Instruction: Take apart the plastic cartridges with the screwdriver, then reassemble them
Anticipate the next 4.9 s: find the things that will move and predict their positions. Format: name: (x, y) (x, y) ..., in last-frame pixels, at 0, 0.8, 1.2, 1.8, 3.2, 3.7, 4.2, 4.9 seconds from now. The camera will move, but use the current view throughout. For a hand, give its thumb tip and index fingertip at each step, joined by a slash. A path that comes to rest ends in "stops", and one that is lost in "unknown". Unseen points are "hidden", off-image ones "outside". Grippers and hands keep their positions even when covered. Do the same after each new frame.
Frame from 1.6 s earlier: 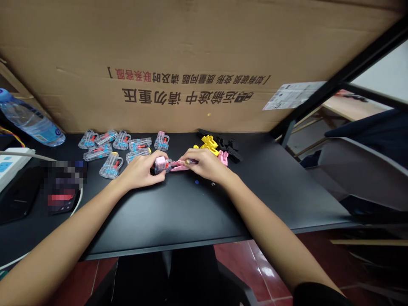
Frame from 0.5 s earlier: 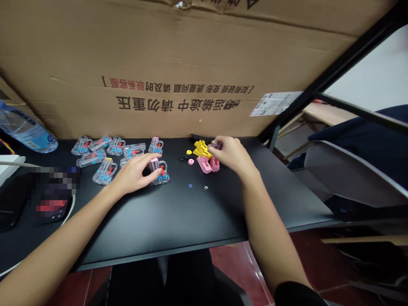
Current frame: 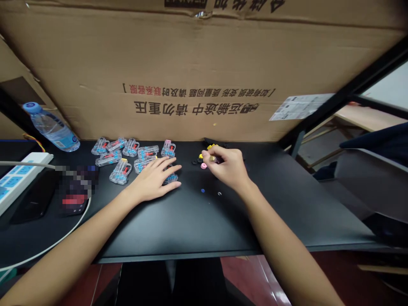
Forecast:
clear cartridge with pink cap: (170, 178) (168, 167) (168, 167) (168, 167) (168, 167) (168, 167) (170, 163) (168, 162)
small screwdriver: (214, 158) (203, 163) (195, 159) (207, 142) (200, 145) (199, 149) stops
clear cartridge with yellow cap: (120, 172) (120, 172) (120, 172) (120, 172) hidden (130, 171) (134, 168) (129, 167)
clear cartridge with yellow cap: (143, 164) (143, 164) (143, 164) (143, 164) hidden hidden (150, 168) (157, 166)
left hand: (178, 183)/(180, 168) (143, 149)/(131, 141) (136, 145)/(128, 139) (136, 145)/(130, 140) (166, 170)/(168, 158) (166, 172)/(166, 156) (177, 186)/(176, 166) (163, 174)/(161, 156)
right hand: (203, 152)/(209, 163) (207, 148)/(200, 161) (189, 160)/(186, 158) (208, 147)/(202, 141) (195, 146)/(191, 148) (170, 178)/(171, 157) (175, 176)/(173, 159) (174, 177)/(170, 158)

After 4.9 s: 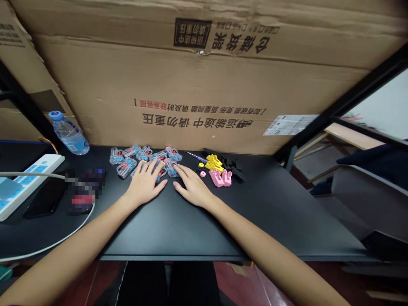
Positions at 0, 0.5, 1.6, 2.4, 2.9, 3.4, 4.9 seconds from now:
left hand: (165, 180)/(164, 163) (167, 181)/(168, 165) (167, 182)/(164, 164) (161, 179)/(157, 163) (161, 178)/(158, 162) (165, 180)/(157, 162) (163, 180)/(154, 162)

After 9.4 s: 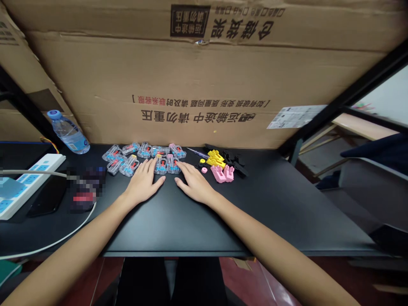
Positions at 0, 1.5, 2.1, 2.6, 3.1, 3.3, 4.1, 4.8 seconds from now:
clear cartridge with pink cap: (173, 165) (173, 165) (173, 165) (173, 165) (173, 165) (172, 165) (170, 179) (177, 191)
left hand: (164, 176)/(157, 158) (163, 172)/(157, 153) (146, 161)/(139, 150) (155, 166)/(152, 153) (164, 179)/(169, 171) (163, 178)/(168, 169) (167, 188)/(175, 177) (176, 204)/(180, 195)
right hand: (177, 178)/(174, 162) (177, 178)/(173, 162) (189, 165)/(185, 148) (211, 151)/(207, 142) (187, 170)/(180, 163) (181, 179)/(171, 172) (178, 184)/(173, 185) (220, 160)/(223, 168)

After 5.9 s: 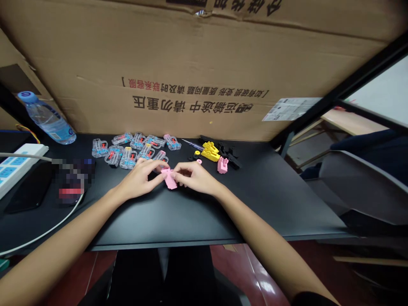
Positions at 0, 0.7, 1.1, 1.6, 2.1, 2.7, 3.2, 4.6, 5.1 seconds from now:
left hand: (167, 175)/(168, 170) (165, 173)/(160, 176) (165, 173)/(160, 177) (165, 173)/(162, 176) (164, 168)/(162, 172) (165, 168)/(163, 172) (165, 169)/(163, 173) (166, 173)/(169, 175) (166, 174)/(170, 176)
right hand: (168, 176)/(172, 180) (198, 161)/(204, 165) (199, 161)/(202, 163) (200, 161)/(202, 162) (170, 168)/(172, 170) (165, 171)/(168, 170) (174, 163)/(175, 163) (174, 167)/(173, 169) (174, 169)/(169, 170)

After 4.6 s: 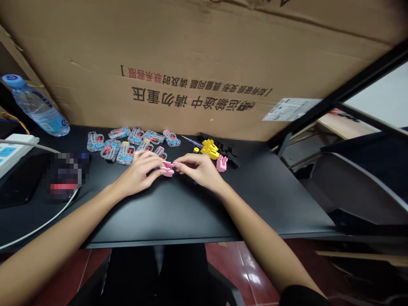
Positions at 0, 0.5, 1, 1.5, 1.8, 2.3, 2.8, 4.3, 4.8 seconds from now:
clear cartridge with pink cap: (160, 154) (160, 154) (160, 154) (160, 154) (160, 159) (168, 175) (169, 170) (158, 168) (157, 170)
pink plastic shell: (167, 169) (168, 170) (167, 169) (174, 171) (186, 156) (177, 160) (181, 159) (175, 165) (170, 169)
left hand: (166, 170)/(168, 172) (166, 171)/(169, 173) (167, 172)/(169, 174) (165, 169)/(168, 168) (159, 169)/(162, 165) (165, 183)/(171, 171) (167, 172)/(168, 168) (162, 153)/(163, 156) (163, 156)/(163, 159)
right hand: (174, 164)/(172, 166) (174, 165)/(169, 166) (170, 167)/(169, 170) (175, 163)/(168, 170) (184, 147)/(176, 150) (173, 157)/(170, 160) (180, 149)/(174, 152) (167, 170)/(165, 156) (164, 179)/(162, 153)

